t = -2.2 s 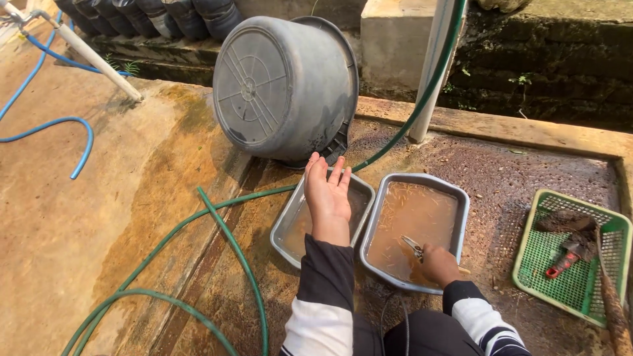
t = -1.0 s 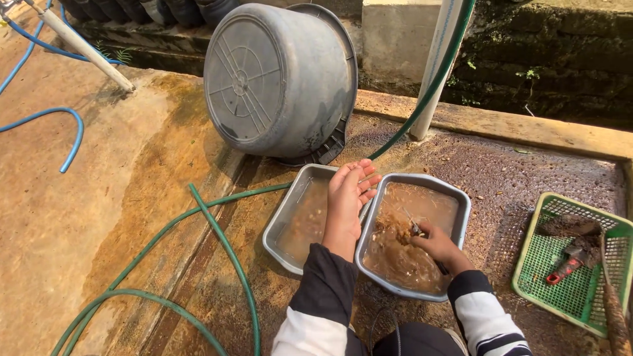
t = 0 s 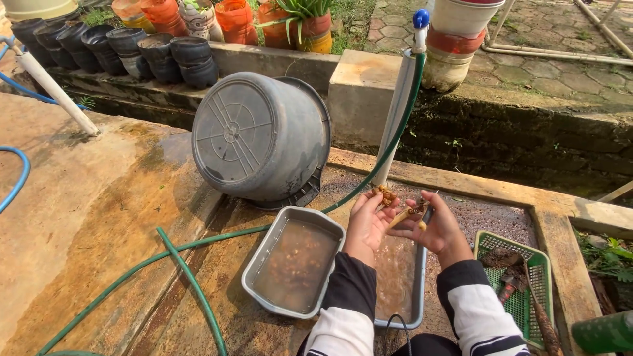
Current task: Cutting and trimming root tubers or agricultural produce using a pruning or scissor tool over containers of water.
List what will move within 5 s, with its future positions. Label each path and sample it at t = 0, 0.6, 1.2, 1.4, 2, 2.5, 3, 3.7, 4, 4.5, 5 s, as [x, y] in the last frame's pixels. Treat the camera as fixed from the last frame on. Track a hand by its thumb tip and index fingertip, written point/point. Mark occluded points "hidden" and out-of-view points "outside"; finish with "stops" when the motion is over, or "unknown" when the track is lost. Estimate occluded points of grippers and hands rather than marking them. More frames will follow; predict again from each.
pruning shears: [417, 212] [428, 205] [442, 204] [438, 206] [442, 202] [430, 207] [424, 208] [420, 213] [424, 214] [422, 218] [431, 215]
knobby brown tuber cluster: [385, 196] [382, 193] [408, 201] [410, 201] [413, 204] [412, 205] [410, 209] [408, 212] [407, 213] [409, 218] [414, 212]
left hand: [378, 194]/[380, 191] [385, 199]/[379, 191] [403, 204]/[405, 187] [404, 204]/[409, 192] [416, 212]/[414, 198] [408, 207]/[407, 209] [407, 210]/[404, 218] [396, 209]/[401, 218] [394, 210]/[402, 214] [397, 214]/[402, 227] [404, 207]/[409, 221]
right hand: [424, 193]/[408, 202] [416, 221]/[415, 208] [415, 211]/[423, 198] [413, 213]/[422, 199] [423, 209]/[423, 203] [416, 211]/[416, 211] [414, 213]/[414, 213] [407, 214]/[408, 213] [404, 219]/[408, 215] [408, 223]/[408, 218] [417, 212]/[413, 217]

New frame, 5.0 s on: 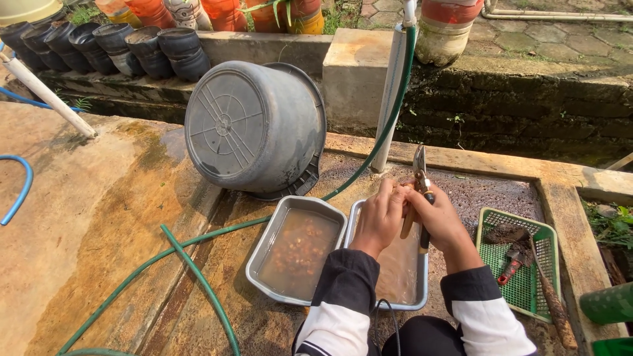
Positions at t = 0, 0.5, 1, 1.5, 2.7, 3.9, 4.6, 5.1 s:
pruning shears: [421, 190] [428, 194] [427, 191] [430, 191] [418, 194] [407, 206] [426, 203] [430, 214]
knobby brown tuber cluster: [404, 189] [410, 194] [407, 193] [404, 192] [401, 190] [396, 188] [391, 190] [325, 213]
left hand: [392, 184]/[398, 198] [413, 194]/[404, 201] [408, 189]/[403, 198] [402, 189]/[402, 195] [399, 192]/[405, 193] [390, 186]/[396, 178] [385, 190]/[393, 182] [312, 208]/[318, 204]
right hand: [407, 189]/[403, 193] [421, 192]/[414, 203] [419, 192]/[410, 196] [420, 195]/[412, 188] [405, 199]/[406, 183] [396, 216]/[409, 217] [412, 204]/[414, 207] [454, 193]/[414, 201]

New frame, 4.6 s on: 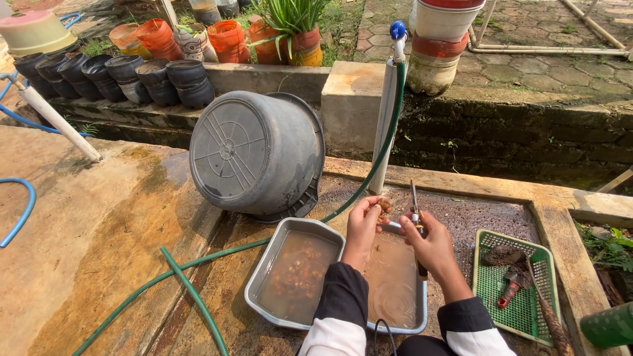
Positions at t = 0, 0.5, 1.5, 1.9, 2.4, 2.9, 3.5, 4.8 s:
pruning shears: [416, 219] [421, 229] [441, 221] [432, 222] [422, 213] [449, 206] [450, 211] [408, 233]
knobby brown tuber cluster: [384, 207] [322, 231] [391, 224] [372, 209] [380, 190] [415, 214] [408, 211] [386, 203]
left hand: [378, 207]/[385, 199] [309, 226]/[315, 222] [384, 217]/[389, 211] [360, 204]/[373, 198] [376, 201]/[369, 180] [410, 221]/[421, 198] [406, 216]/[408, 199] [379, 202]/[385, 196]
right hand: [403, 220]/[406, 223] [443, 209]/[405, 217] [463, 200]/[439, 206] [429, 220]/[421, 215] [418, 236]/[414, 218] [429, 217]/[427, 210] [425, 223]/[431, 211] [400, 252]/[416, 235]

